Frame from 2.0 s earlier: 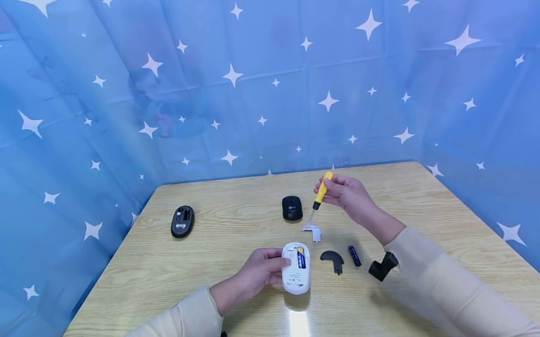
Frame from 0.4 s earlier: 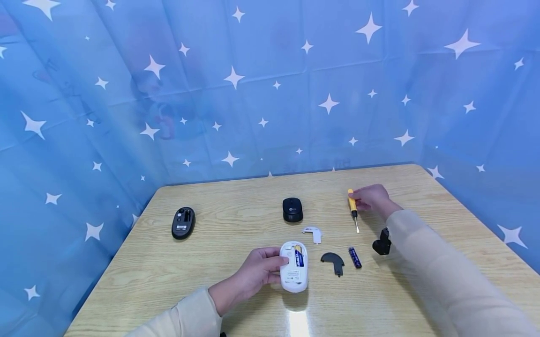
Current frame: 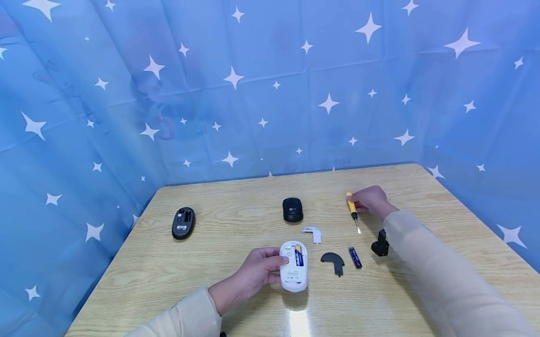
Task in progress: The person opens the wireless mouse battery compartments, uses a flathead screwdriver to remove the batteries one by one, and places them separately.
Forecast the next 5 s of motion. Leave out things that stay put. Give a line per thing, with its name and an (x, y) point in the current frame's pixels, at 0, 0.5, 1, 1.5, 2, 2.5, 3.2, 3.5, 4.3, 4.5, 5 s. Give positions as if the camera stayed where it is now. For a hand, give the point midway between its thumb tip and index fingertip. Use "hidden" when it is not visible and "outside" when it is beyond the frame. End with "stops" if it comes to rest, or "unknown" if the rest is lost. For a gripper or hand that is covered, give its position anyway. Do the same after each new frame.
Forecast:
blue and gold battery: (299, 256) (298, 254) (299, 254) (299, 255) (300, 255) (301, 256) (302, 259) (302, 260) (309, 225) (313, 220) (325, 218)
right hand: (358, 198) (358, 199) (359, 199) (356, 197) (331, 210) (312, 240) (306, 254) (306, 254) (312, 217) (316, 211) (329, 211)

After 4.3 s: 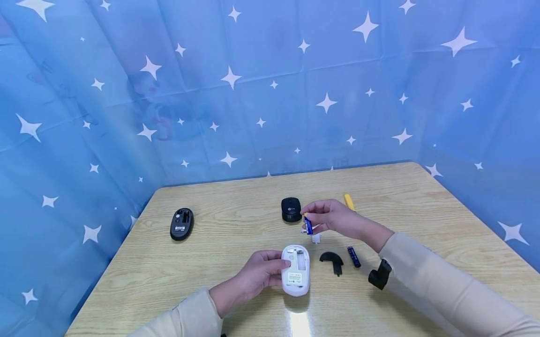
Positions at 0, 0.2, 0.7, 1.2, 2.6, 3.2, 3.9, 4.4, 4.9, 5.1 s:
white wireless mouse: (295, 271) (295, 271) (294, 271) (295, 270) (294, 261) (297, 256) (297, 255) stops
blue and gold battery: (308, 225) (312, 220) (323, 217) (327, 224) (327, 228) stops
left hand: (298, 262) (297, 262) (296, 262) (296, 260) (295, 251) (299, 248) (299, 248) (296, 247) stops
right hand: (310, 217) (314, 210) (328, 210) (330, 217) (331, 222) stops

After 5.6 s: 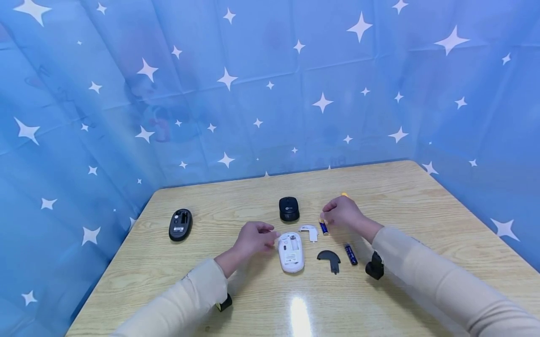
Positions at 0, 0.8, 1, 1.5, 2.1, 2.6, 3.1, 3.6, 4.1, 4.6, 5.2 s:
left hand: (283, 233) (284, 213) (287, 215) (291, 216) (291, 212) (291, 213) (291, 213) (290, 211) (288, 209) (289, 210) (284, 212)
right hand: (329, 214) (307, 201) (304, 206) (302, 206) (301, 207) (300, 207) (301, 207) (301, 205) (302, 202) (302, 207) (299, 214)

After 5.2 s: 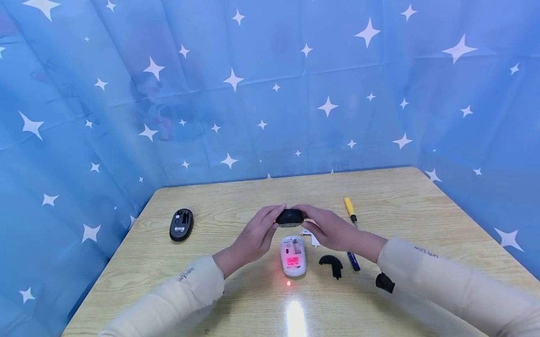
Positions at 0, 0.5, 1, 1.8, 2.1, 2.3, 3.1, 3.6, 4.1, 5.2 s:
black wireless mouse: (290, 218) (288, 228) (290, 237) (288, 250) (289, 251) stops
black battery cover: hidden (289, 217) (289, 221) (288, 231) (289, 232) (289, 233) (290, 234) (291, 236) (292, 236) (291, 222)
left hand: (288, 215) (284, 218) (286, 228) (290, 240) (291, 241) stops
right hand: (303, 218) (302, 224) (304, 231) (303, 244) (304, 245) (304, 241) (295, 238) (296, 239) (296, 239) (297, 223)

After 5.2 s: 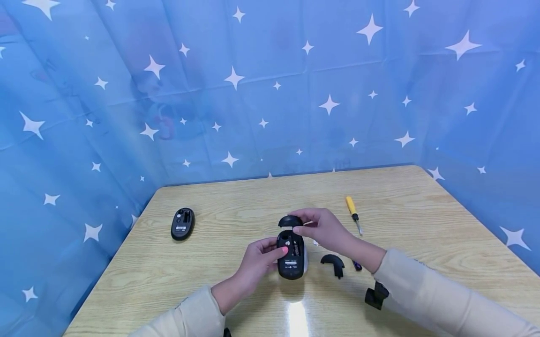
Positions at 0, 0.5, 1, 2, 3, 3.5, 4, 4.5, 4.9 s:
black battery cover: (292, 222) (298, 201) (300, 193) (304, 205) (305, 211) stops
right hand: (298, 222) (307, 201) (310, 193) (313, 202) (315, 209) (316, 210) (316, 209) (321, 201) (333, 193)

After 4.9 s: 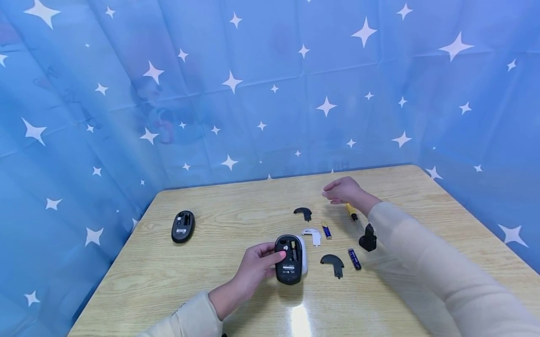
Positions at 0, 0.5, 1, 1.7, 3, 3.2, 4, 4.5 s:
yellow-handled screwdriver: (353, 213) (353, 213) (353, 213) (354, 214) (351, 209) (350, 203) (334, 191) (322, 197)
right hand: (331, 193) (351, 189) (359, 196) (355, 201) (354, 195) (352, 189) (339, 175) (323, 182)

